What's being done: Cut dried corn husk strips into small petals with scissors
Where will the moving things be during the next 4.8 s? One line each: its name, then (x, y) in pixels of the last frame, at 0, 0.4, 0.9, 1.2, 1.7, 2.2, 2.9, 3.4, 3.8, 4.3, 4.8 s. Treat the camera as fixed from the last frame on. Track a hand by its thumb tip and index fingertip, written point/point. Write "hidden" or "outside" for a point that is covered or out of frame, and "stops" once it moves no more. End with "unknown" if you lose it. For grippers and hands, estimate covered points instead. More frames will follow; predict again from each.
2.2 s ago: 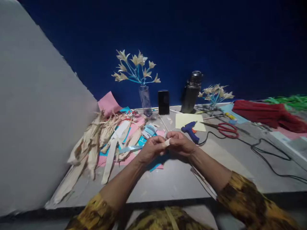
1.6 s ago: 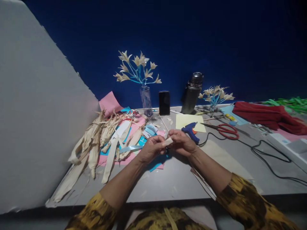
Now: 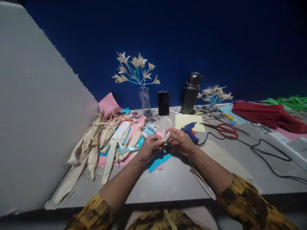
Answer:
small corn husk piece: (166, 137) (166, 140) (165, 143) (166, 143) (165, 145) (166, 149) (166, 142) (164, 141) (163, 143) (160, 134) (158, 134)
left hand: (164, 141)/(161, 143) (165, 143)/(162, 145) (165, 145)/(162, 147) (164, 146)/(160, 148) (163, 147)/(160, 148) (165, 152)/(161, 152) (162, 146)/(158, 147) (163, 144)/(159, 145) (165, 144)/(162, 144) (159, 138)/(155, 140) (157, 135)/(155, 136)
right hand: (168, 135)/(167, 133) (166, 143)/(166, 139) (166, 143)/(165, 139) (172, 133)/(166, 138) (163, 148)/(165, 146) (168, 146)/(168, 144) (172, 133)/(168, 135) (169, 133)/(168, 133) (164, 139)/(166, 138) (173, 129)/(173, 129) (164, 152)/(166, 148)

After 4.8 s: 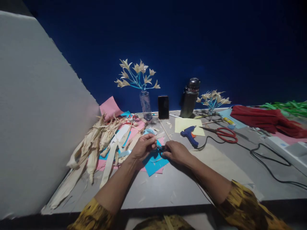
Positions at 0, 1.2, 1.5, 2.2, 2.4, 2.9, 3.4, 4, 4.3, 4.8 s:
small corn husk piece: (157, 137) (150, 135) (150, 135) (150, 136) (150, 136) (150, 137) (149, 137) (148, 136) (159, 141) (158, 139)
black-handled scissors: (162, 149) (159, 144) (159, 144) (159, 147) (159, 147) (158, 148) (158, 149) (159, 146) (166, 134) (162, 135)
left hand: (157, 138)/(155, 139) (149, 134)/(144, 134) (148, 134)/(143, 134) (148, 135)/(144, 135) (148, 135)/(144, 135) (148, 135)/(144, 135) (147, 135)/(144, 134) (148, 135)/(144, 135) (159, 140)/(155, 141) (160, 141)/(157, 142)
right hand: (164, 155)/(166, 151) (161, 148)/(164, 153) (161, 152)/(166, 155) (162, 153)/(165, 158) (161, 153)/(167, 158) (162, 153)/(168, 159) (161, 155)/(169, 160) (161, 151)/(167, 157) (163, 142)/(164, 140) (162, 142)/(163, 146)

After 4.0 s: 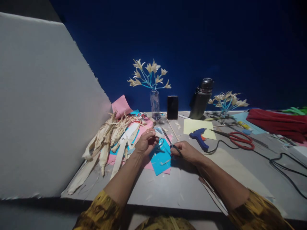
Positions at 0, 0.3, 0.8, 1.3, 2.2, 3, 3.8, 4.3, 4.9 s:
small corn husk piece: (157, 135) (168, 141) (167, 139) (163, 137) (165, 140) (164, 139) (165, 139) (167, 140) (154, 135)
black-handled scissors: (172, 145) (179, 135) (175, 136) (170, 143) (171, 144) (170, 144) (174, 140) (176, 138) (174, 140)
left hand: (157, 134)/(153, 133) (168, 140)/(164, 141) (169, 141)/(166, 142) (165, 137)/(161, 140) (167, 139)/(162, 142) (167, 139)/(161, 142) (167, 139)/(162, 142) (169, 141)/(165, 143) (155, 131)/(151, 135)
right hand: (169, 151)/(175, 157) (172, 142)/(173, 141) (171, 142)/(172, 146) (168, 148)/(173, 155) (166, 149)/(175, 156) (167, 148)/(175, 157) (168, 144)/(174, 152) (171, 149)/(173, 147) (170, 143)/(173, 150)

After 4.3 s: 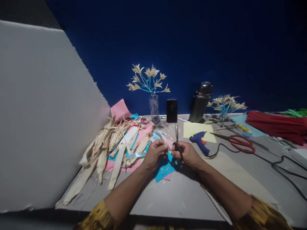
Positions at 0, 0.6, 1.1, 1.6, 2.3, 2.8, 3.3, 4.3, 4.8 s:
small corn husk piece: (167, 144) (153, 140) (160, 142) (161, 142) (160, 142) (159, 142) stops
black-handled scissors: (177, 142) (174, 144) (168, 152) (169, 152) (169, 151) (169, 152) (169, 152) (169, 151) (169, 154)
left hand: (170, 146)/(165, 148) (155, 136)/(151, 139) (162, 140)/(158, 143) (161, 141)/(158, 141) (163, 144)/(160, 144) (162, 142)/(159, 143) stops
right hand: (171, 154)/(174, 152) (170, 148)/(173, 155) (163, 158)/(171, 164) (165, 157)/(173, 166) (166, 159)/(173, 164) (166, 159)/(173, 165) (165, 160)/(174, 168) (166, 159)/(173, 166) (165, 161)/(173, 169)

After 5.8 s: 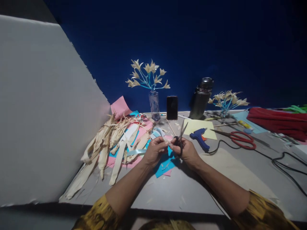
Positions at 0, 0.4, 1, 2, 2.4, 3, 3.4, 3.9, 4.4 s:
small corn husk piece: (168, 142) (170, 145) (171, 146) (162, 137) (162, 138) (162, 138) (164, 144) (173, 148) (172, 147)
black-handled scissors: (180, 137) (182, 136) (182, 135) (169, 146) (168, 147) (169, 148) (175, 140) (181, 137) (184, 136)
left hand: (170, 143)/(166, 145) (169, 147)/(168, 146) (171, 146)/(168, 148) (164, 137)/(162, 140) (163, 138)/(161, 140) (164, 138)/(161, 140) (166, 142)/(164, 143) (174, 148)/(171, 149) (170, 149)/(170, 149)
right hand: (170, 147)/(173, 143) (174, 145)/(176, 143) (175, 145)/(176, 143) (167, 148)/(167, 158) (165, 152)/(168, 160) (165, 153)/(173, 162) (168, 147)/(171, 152) (172, 146)/(174, 144) (174, 144)/(176, 145)

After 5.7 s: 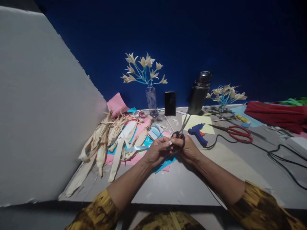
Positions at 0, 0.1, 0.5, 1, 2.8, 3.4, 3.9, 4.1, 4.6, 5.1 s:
black-handled scissors: (181, 132) (182, 131) (183, 131) (179, 133) (165, 147) (167, 143) stops
long flat corn husk strip: (117, 160) (117, 160) (117, 160) (117, 160) (117, 160) (117, 160) (118, 150) (120, 155) hidden hidden
right hand: (171, 140)/(174, 140) (172, 139)/(175, 139) (172, 138)/(174, 138) (168, 142)/(172, 140) (162, 158)/(169, 155) (165, 152)/(170, 152) stops

